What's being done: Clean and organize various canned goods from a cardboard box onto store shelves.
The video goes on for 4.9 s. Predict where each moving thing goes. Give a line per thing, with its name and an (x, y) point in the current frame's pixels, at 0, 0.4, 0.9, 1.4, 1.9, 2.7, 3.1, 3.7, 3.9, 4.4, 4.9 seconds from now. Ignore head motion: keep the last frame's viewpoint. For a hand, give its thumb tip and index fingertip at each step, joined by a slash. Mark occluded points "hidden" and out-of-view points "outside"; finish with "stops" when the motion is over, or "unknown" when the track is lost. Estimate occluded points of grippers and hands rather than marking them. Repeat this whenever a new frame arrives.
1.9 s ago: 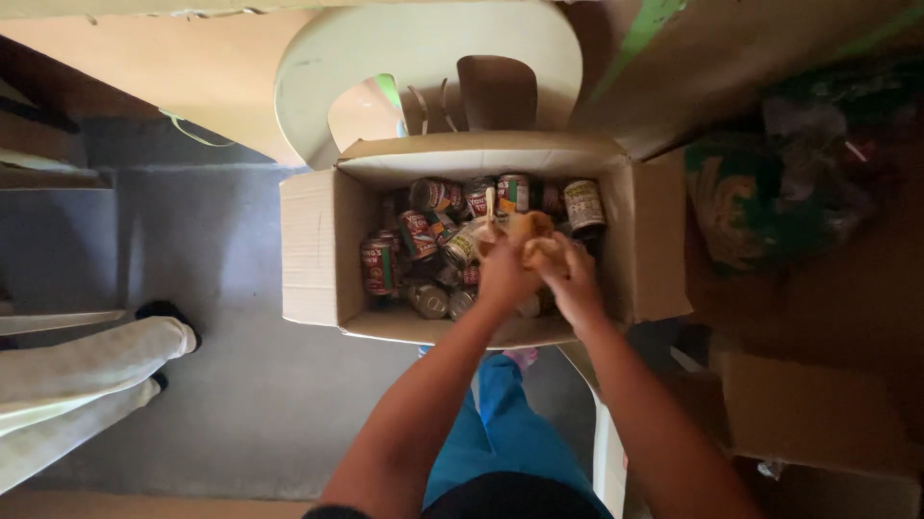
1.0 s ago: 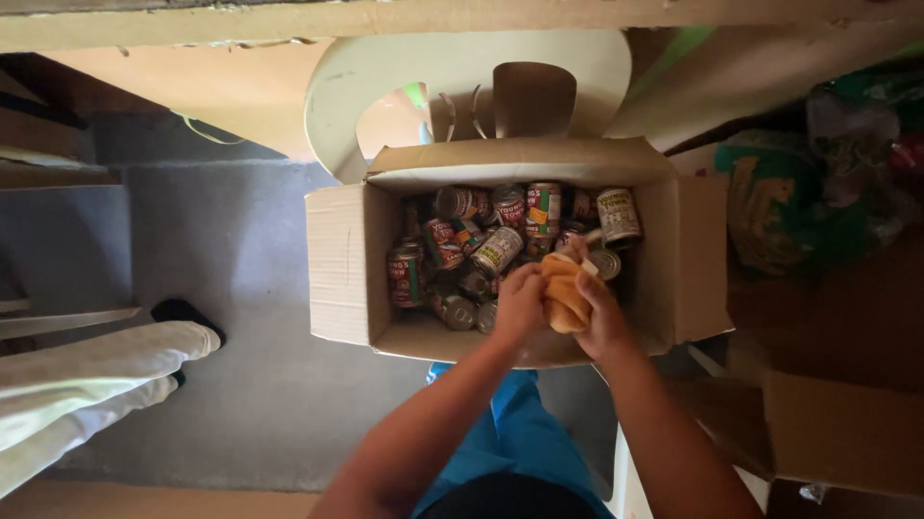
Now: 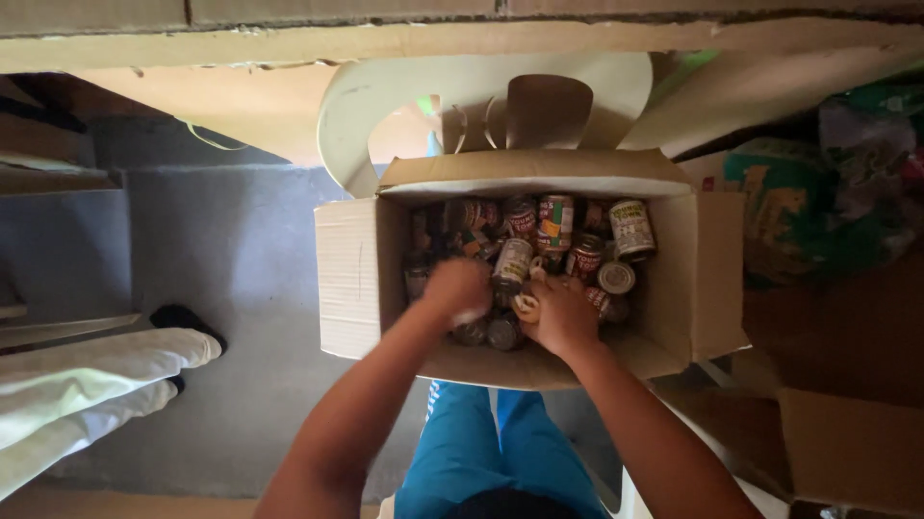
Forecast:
orange cleaning cloth: (527, 304) (530, 313) (527, 310) (527, 309) (566, 314) (672, 446) (631, 383) (636, 376) (588, 478) (582, 384) (524, 479)
green Young's Town sardine can: hidden hidden hidden (472, 234) (482, 268) (510, 372) (545, 407) (565, 467) (553, 463) (528, 455) (481, 387)
left hand: (484, 287)/(475, 270) (458, 226)/(452, 225) (464, 243)/(440, 196) (466, 228)/(446, 210) (511, 292)/(543, 286) (490, 342)/(521, 336) (501, 374)/(551, 366) (544, 409)/(606, 436) (529, 380)/(593, 379) (553, 420)/(537, 355) (496, 338)/(504, 319)
right hand: (523, 325)/(529, 283) (536, 326)/(517, 269) (526, 323)/(515, 263) (524, 327)/(519, 274) (554, 332)/(570, 293) (643, 472)/(659, 427) (663, 388)/(642, 352) (667, 375)/(636, 333) (565, 501)/(586, 430) (571, 398)/(552, 357) (530, 438)/(523, 392)

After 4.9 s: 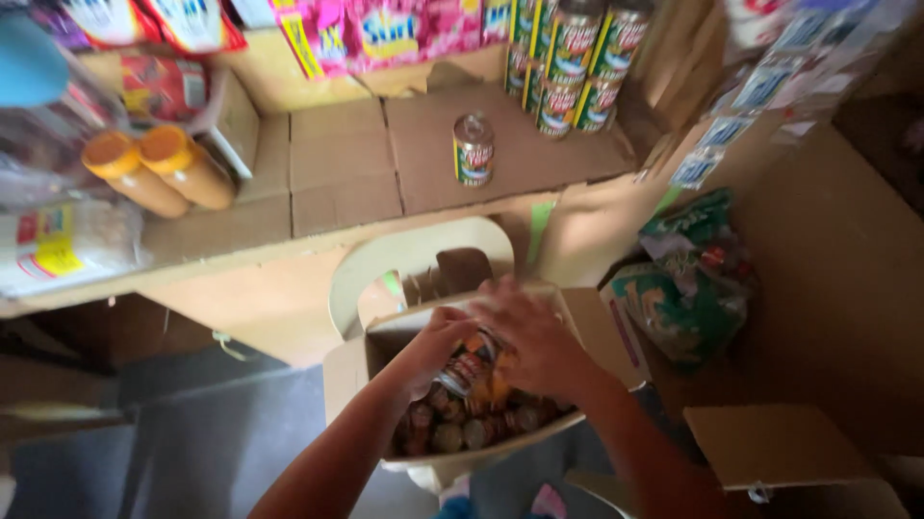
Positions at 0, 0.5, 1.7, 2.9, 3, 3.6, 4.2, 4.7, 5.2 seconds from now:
green Young's Town sardine can: (468, 363) (517, 226) (497, 124) (579, 115) (598, 107) (632, 89) (644, 81) (643, 82) (653, 93)
green Young's Town sardine can: (474, 150) (474, 150) (471, 171) (563, 164) (582, 157) (616, 141) (625, 135) stops
left hand: (464, 321)/(468, 320) (462, 224)/(474, 208) (488, 200)/(464, 158) (567, 182)/(558, 147) (582, 175)/(577, 134) (615, 166)/(596, 140) (621, 159)/(603, 131) (617, 165)/(599, 145) (542, 285)/(539, 280)
right hand: (500, 366)/(473, 303) (501, 256)/(521, 214) (475, 156)/(495, 111) (562, 165)/(589, 128) (577, 166)/(598, 132) (619, 172)/(630, 143) (622, 167)/(641, 134) (618, 175)/(640, 139) (552, 290)/(548, 277)

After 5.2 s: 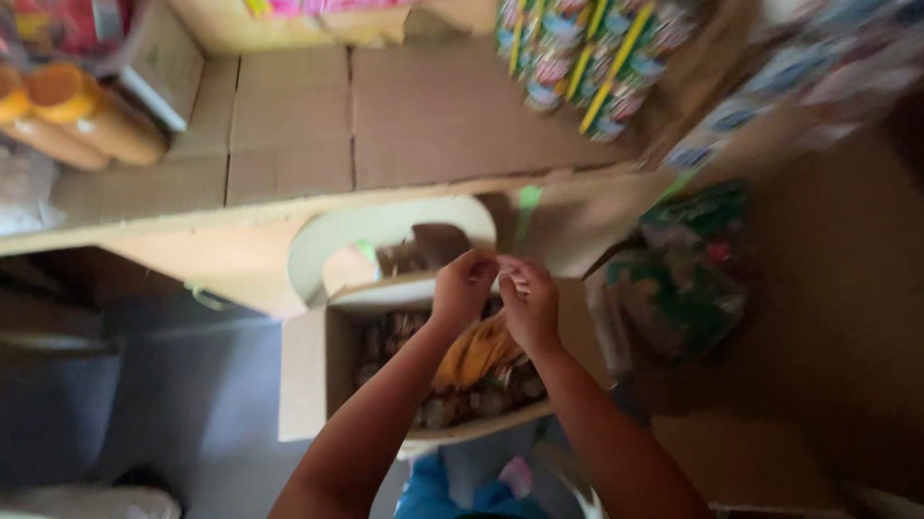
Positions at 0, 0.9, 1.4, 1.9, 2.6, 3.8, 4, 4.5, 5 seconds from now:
orange cleaning cloth: (478, 353) (493, 344) (478, 339) (450, 365) (429, 369) (449, 331) (441, 322) (453, 292) (457, 322)
left hand: (494, 267)/(493, 260) (465, 341)/(473, 320) (448, 321)/(463, 322) (400, 319)/(394, 312) (401, 315)/(392, 305) (428, 326)/(415, 314) (404, 302)/(406, 302) (464, 390)/(435, 301) (480, 397)/(442, 304)
right hand: (503, 275)/(502, 259) (488, 312)/(483, 314) (448, 323)/(460, 289) (450, 354)/(437, 340) (420, 354)/(419, 345) (445, 304)/(427, 314) (420, 357)/(426, 336) (444, 335)/(432, 327) (439, 372)/(447, 351)

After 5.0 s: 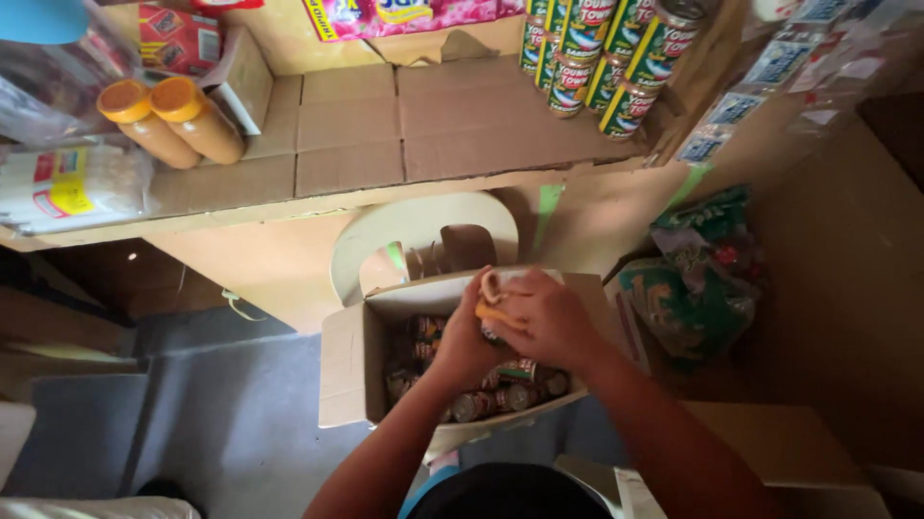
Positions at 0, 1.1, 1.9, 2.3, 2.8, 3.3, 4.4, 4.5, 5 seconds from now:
orange cleaning cloth: (497, 303) (500, 351) hidden hidden hidden hidden (472, 273) (472, 273) (507, 322)
green Fresca tuna can: (492, 330) (475, 308) outside outside outside outside hidden hidden hidden
left hand: (526, 351)/(491, 267) (502, 309)/(464, 274) unknown
right hand: (489, 326)/(495, 309) (509, 288)/(488, 286) outside outside outside outside (552, 50)/(553, 37) (535, 153)/(533, 143) (517, 360)/(527, 332)

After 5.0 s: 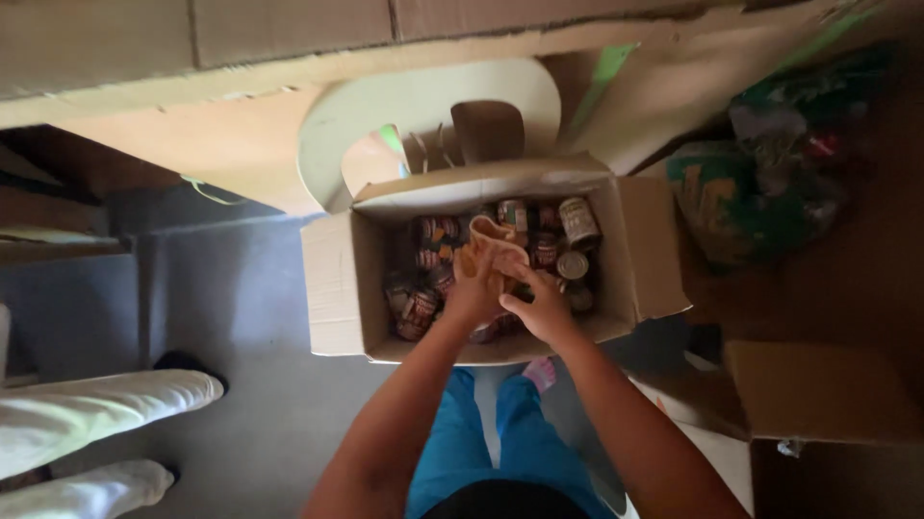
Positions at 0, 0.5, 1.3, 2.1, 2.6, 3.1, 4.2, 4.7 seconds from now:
orange cleaning cloth: (494, 252) (539, 287) (493, 272) (498, 281) (497, 287) (519, 285) (560, 341) (637, 395)
red-orange Lucky 7 can: hidden hidden hidden hidden (448, 230) (432, 253) (440, 307) (518, 363)
left hand: (510, 302)/(496, 255) (538, 310)/(543, 289) (441, 237)/(434, 228) (483, 241)/(463, 204) (448, 232)/(431, 217) (418, 233)/(440, 229) (456, 303)/(452, 266) (520, 370)/(485, 349)
right hand: (502, 299)/(516, 264) (546, 265)/(544, 244) (502, 281)/(487, 263) (508, 309)/(489, 280) (503, 308)/(490, 278) (516, 284)/(516, 262) (545, 317)/(540, 290) (607, 360)/(593, 312)

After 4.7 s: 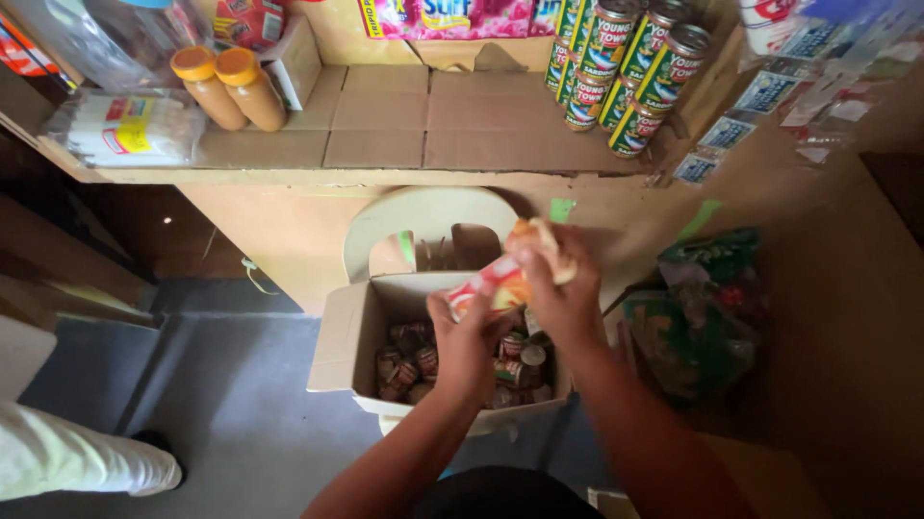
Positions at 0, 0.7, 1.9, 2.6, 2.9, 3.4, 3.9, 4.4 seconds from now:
orange cleaning cloth: (537, 248) (491, 276) (495, 263) (496, 306) (471, 317) stops
red-orange Lucky 7 can: (488, 290) (459, 296) (393, 275) (383, 257) (369, 160) outside outside outside
left hand: (488, 285)/(469, 286) (444, 279)/(469, 265) (399, 287)/(414, 261) (368, 235)/(390, 233) (367, 173)/(345, 114) unknown
right hand: (529, 251)/(526, 234) (461, 281)/(477, 261) (443, 249)/(452, 232) (434, 280)/(448, 264) (400, 198)/(397, 156) outside outside outside

